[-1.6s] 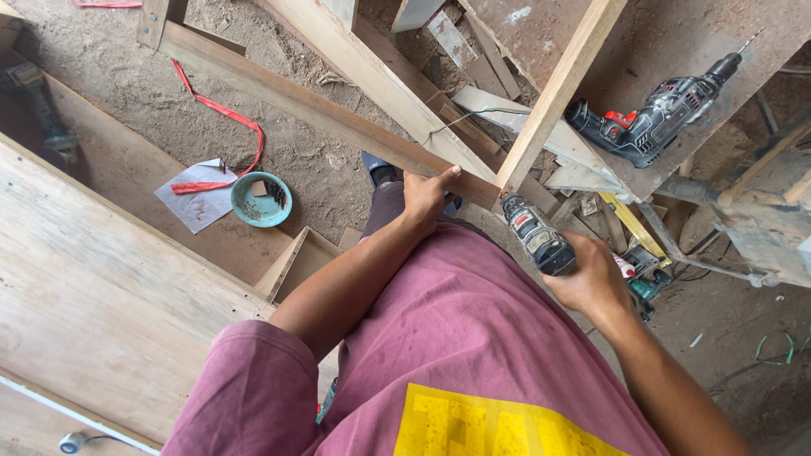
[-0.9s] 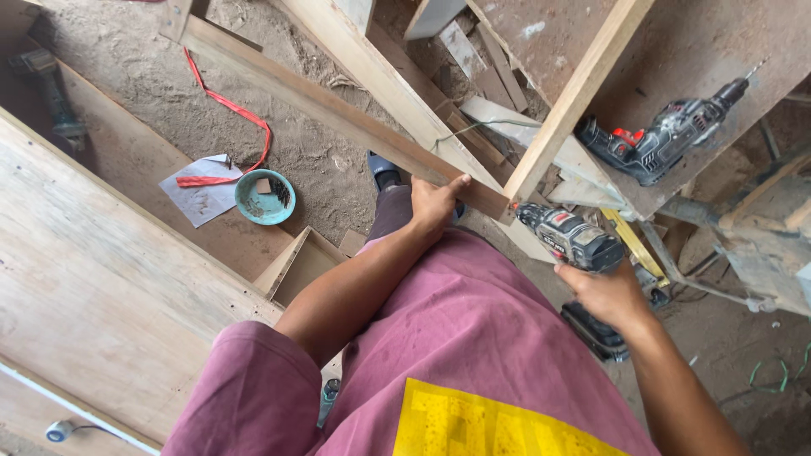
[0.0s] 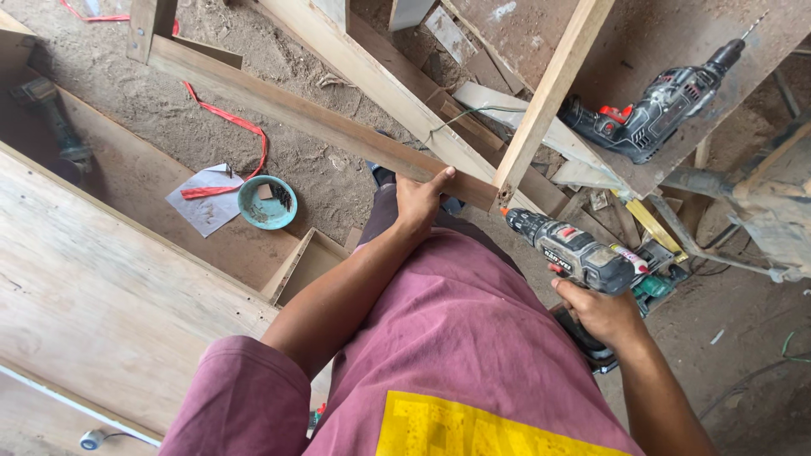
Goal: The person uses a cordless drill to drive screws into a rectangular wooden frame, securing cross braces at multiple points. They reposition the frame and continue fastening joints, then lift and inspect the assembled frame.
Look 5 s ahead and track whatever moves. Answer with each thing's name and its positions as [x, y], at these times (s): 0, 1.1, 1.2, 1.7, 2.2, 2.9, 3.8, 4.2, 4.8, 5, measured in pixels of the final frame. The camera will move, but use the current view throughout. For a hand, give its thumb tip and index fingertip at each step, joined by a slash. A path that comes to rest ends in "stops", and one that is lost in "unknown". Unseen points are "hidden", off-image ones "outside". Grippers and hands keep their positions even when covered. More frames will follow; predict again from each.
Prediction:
gray and black cordless drill: [583, 258] [575, 259] [573, 257] [574, 261] [576, 268] [569, 243] [566, 250] [572, 248] stops
right hand: [556, 282]/[553, 272] [554, 284]/[552, 271] [554, 283]/[553, 271] [553, 286]/[551, 276] [550, 286]/[546, 275] [560, 268]/[568, 260] [557, 269]/[567, 263] [554, 268]/[558, 256] stops

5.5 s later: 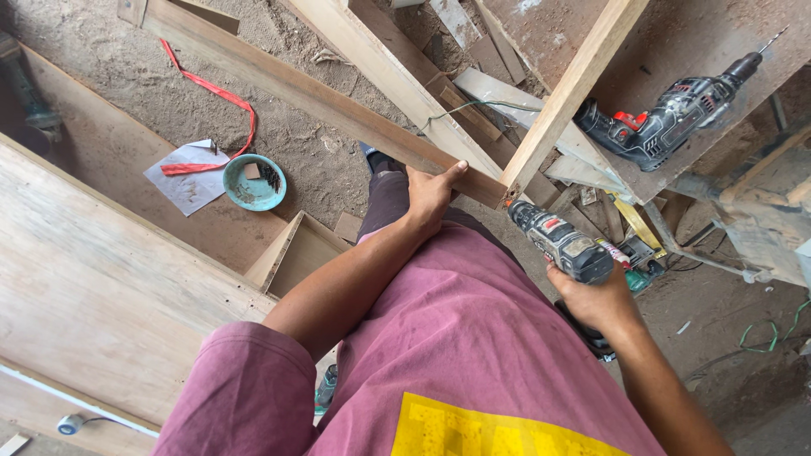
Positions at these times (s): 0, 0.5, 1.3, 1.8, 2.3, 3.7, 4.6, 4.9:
gray and black cordless drill: [572, 248] [566, 254] [569, 252] [570, 251] [569, 251] [568, 250] [684, 233] [720, 25]
rectangular wooden frame: [374, 129] [372, 129] [373, 129] [375, 130] [374, 130] [372, 126] [360, 129] [342, 125]
left hand: [463, 163]/[429, 153] [462, 164]/[427, 154] [462, 164]/[429, 153] [462, 163]/[430, 154] [461, 164]/[426, 154] [464, 160]/[427, 152] [447, 163]/[422, 152] [428, 161]/[411, 156]
right hand: [550, 268]/[556, 259] [550, 274]/[558, 264] [551, 269]/[556, 259] [549, 267]/[551, 256] [546, 267]/[549, 259] [545, 267]/[547, 258] [627, 240]/[636, 226] [656, 62]/[685, 43]

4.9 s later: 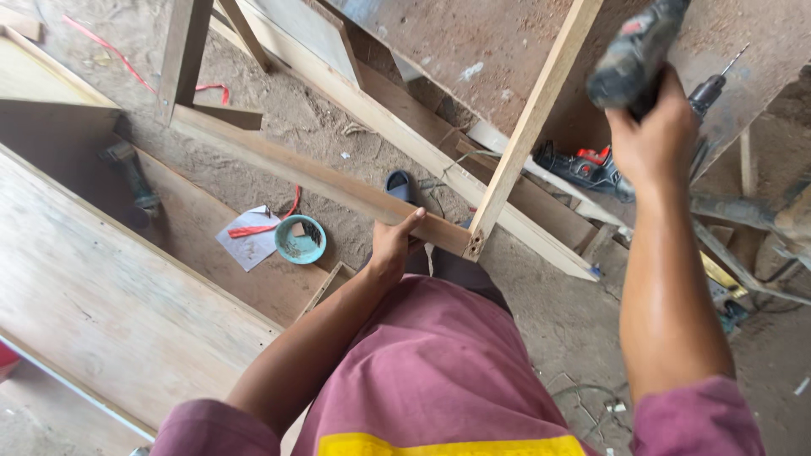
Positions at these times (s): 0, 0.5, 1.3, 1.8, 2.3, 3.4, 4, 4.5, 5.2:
gray and black cordless drill: [640, 61] [625, 46] [596, 19] stops
rectangular wooden frame: [342, 186] [281, 169] [262, 165] [266, 167] [270, 164] [182, 156] [219, 168] [252, 157] [232, 164]
left hand: [420, 211]/[410, 208] [340, 186]/[350, 188] [329, 194]/[340, 188] [318, 182]/[331, 179] [324, 190]/[338, 186] [234, 201]/[262, 201] [273, 173]/[298, 170] [289, 166]/[316, 162] [277, 193]/[319, 167]

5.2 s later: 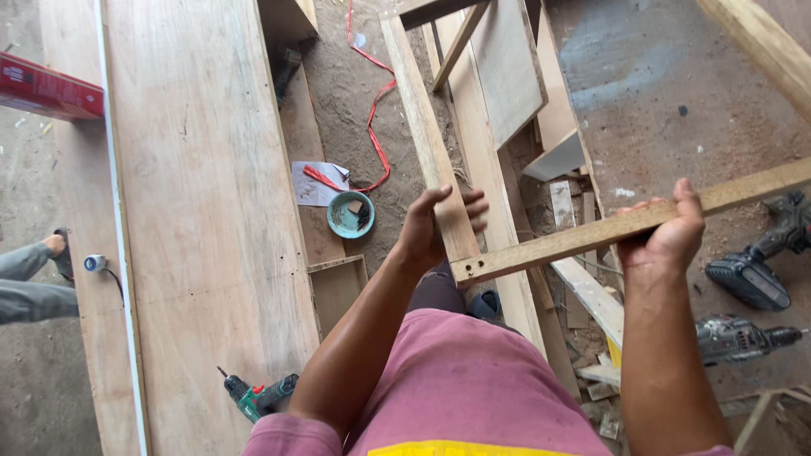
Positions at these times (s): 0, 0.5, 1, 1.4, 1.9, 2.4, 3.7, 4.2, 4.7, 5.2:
rectangular wooden frame: [428, 146] [424, 145] [435, 157] [437, 155] [440, 161] [441, 160] [438, 169] [439, 172] [458, 197] [639, 286]
left hand: [449, 187]/[482, 195] [456, 264]/[456, 240] [463, 274]/[462, 255] [465, 279]/[469, 251] [479, 287]/[473, 257] [479, 285]/[474, 262] [447, 276]/[479, 279] [492, 316]/[481, 287] [469, 166]/[451, 167] [334, 203]/[328, 197]
right hand: [690, 184]/[673, 198] [676, 189]/[649, 205] [624, 207]/[668, 206] [500, 297]/[496, 281] [506, 295]/[503, 267] [506, 298]/[504, 272] [500, 325]/[505, 283] [606, 241]/[596, 259] [605, 259]/[616, 258] outside

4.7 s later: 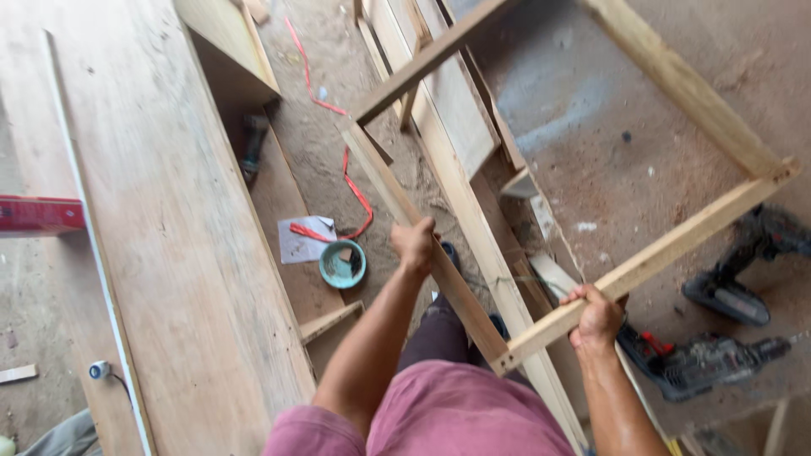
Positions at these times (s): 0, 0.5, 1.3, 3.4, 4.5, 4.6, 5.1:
rectangular wooden frame: [428, 247] [593, 349] outside outside outside outside outside
left hand: [433, 215]/[417, 216] [299, 290]/[294, 284] outside outside outside outside outside
right hand: [582, 286]/[592, 283] [761, 301]/outside [422, 419]/[423, 400] outside outside outside outside

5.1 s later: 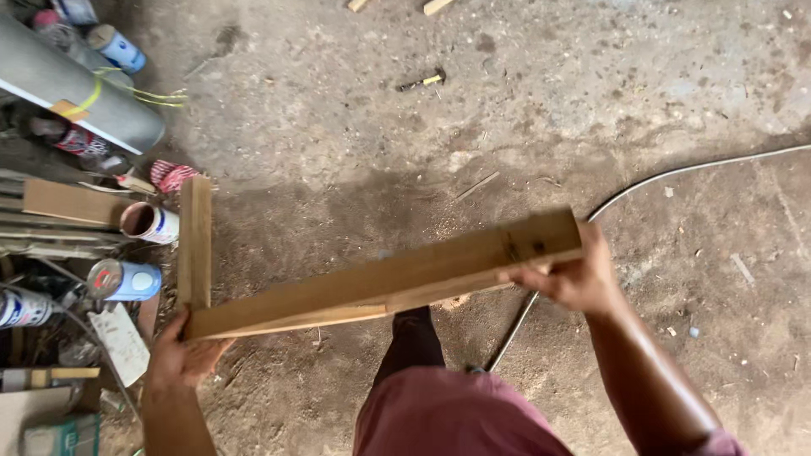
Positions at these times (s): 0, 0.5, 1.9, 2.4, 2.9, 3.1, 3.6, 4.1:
rectangular wooden frame: [387, 281] [374, 81] outside [345, 3] [378, 63] [382, 75] [370, 86] [369, 92]
left hand: [185, 311]/[208, 300] [210, 118]/[235, 121] outside outside [385, 22]/[388, 25] [382, 32]/[386, 38] [373, 60]/[379, 66] [371, 63]/[377, 69]
right hand: [508, 275]/[513, 245] [448, 23]/[454, 2] outside [398, 97]/[402, 106] [428, 122]/[431, 132] [429, 132]/[436, 139] [417, 139]/[421, 146] [415, 151]/[416, 158]

